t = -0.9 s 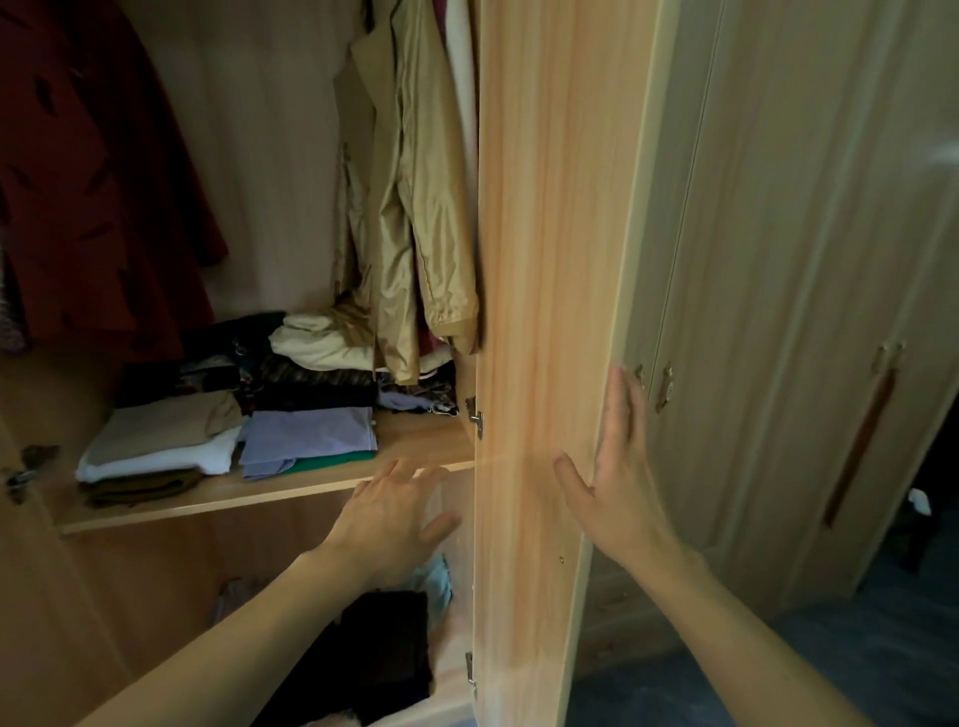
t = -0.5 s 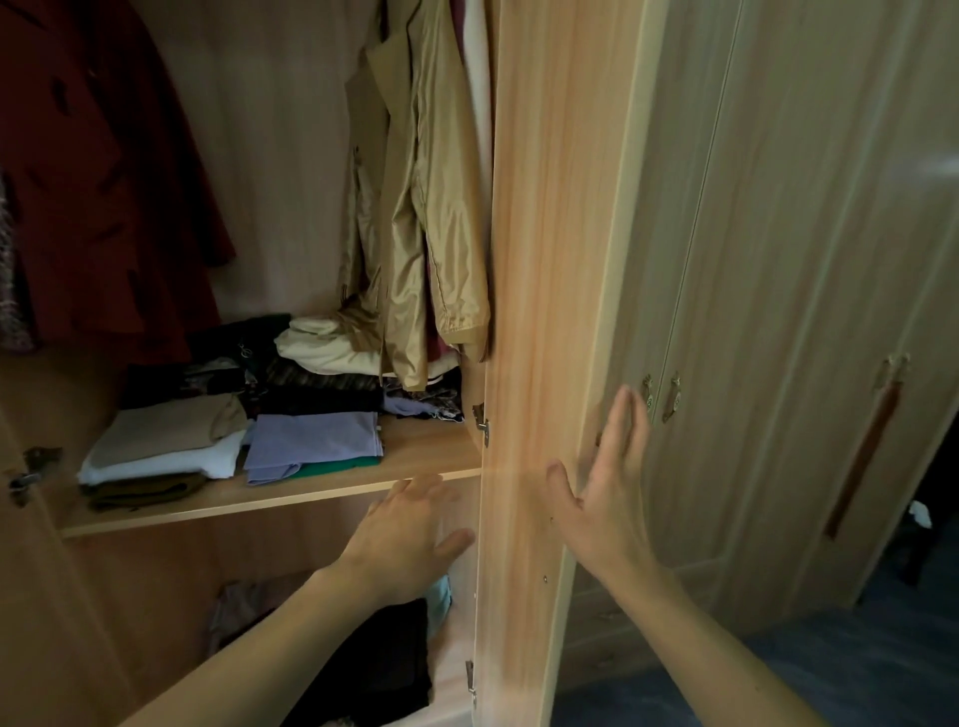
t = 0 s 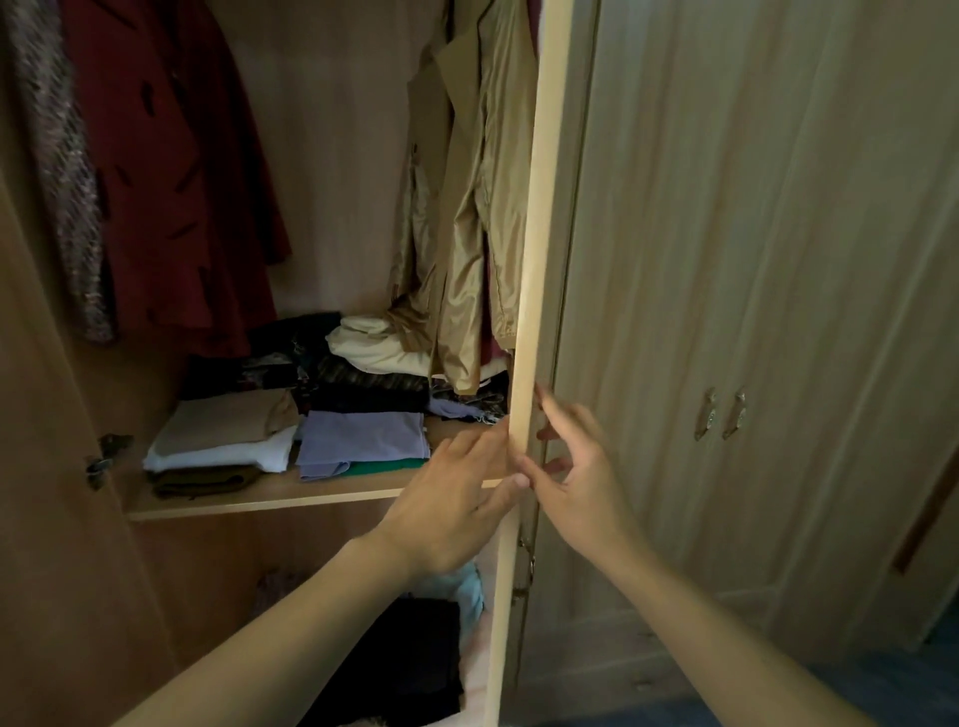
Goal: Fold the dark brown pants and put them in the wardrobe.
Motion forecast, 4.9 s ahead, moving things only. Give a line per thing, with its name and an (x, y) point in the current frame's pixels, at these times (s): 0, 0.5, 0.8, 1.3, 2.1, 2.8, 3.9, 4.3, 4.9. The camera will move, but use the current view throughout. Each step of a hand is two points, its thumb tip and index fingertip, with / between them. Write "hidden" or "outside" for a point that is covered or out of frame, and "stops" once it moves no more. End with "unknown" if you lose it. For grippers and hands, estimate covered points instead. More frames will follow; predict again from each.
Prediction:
light wooden wardrobe door: (536, 337) (459, 296) (453, 283) (445, 268) (454, 271) (439, 327) stops
left hand: (527, 472)/(521, 429) (365, 416)/(374, 377) (335, 384)/(351, 355) (336, 347)/(338, 315) (345, 348)/(330, 313) (301, 369)/(303, 360) (59, 593)/(72, 532) outside outside
right hand: (517, 457)/(540, 379) (356, 404)/(401, 320) (328, 391)/(369, 270) (342, 329)/(363, 276) (337, 328)/(362, 275) (332, 334)/(345, 269) (184, 557)/(221, 474) outside outside

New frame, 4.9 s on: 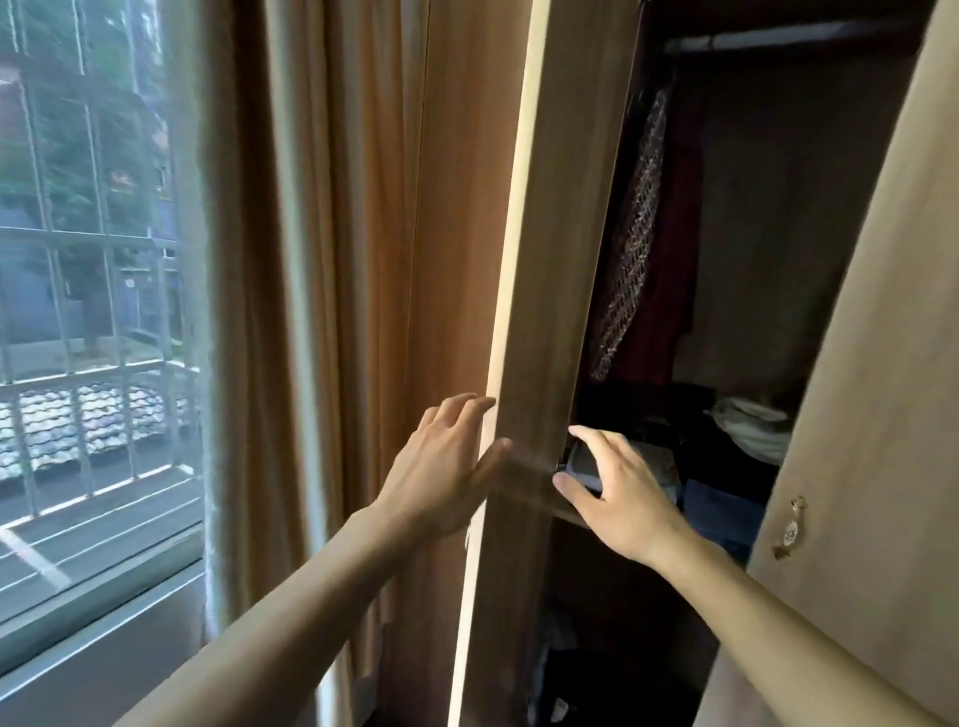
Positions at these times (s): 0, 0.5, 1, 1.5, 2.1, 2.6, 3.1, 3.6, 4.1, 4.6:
light wooden wardrobe door: (539, 352) (535, 336) (544, 331) (583, 358) (666, 351) (723, 348) (702, 338) (707, 324) (695, 322) (699, 331)
left hand: (512, 434)/(494, 392) (529, 364)/(506, 341) (538, 382)/(524, 332) (578, 381)/(588, 341) (703, 399)/(696, 350) (792, 401)/(786, 345) (807, 406)/(804, 353) (818, 399)/(809, 349) (816, 387)/(812, 341) (802, 377)/(802, 337)
right hand: (557, 473)/(571, 423) (514, 426)/(532, 371) (515, 438)/(528, 377) (578, 463)/(597, 393) (684, 472)/(693, 413) (765, 462)/(777, 410) (792, 472)/(809, 414) (801, 448)/(820, 395) (812, 435)/(822, 390) (823, 413)/(854, 373)

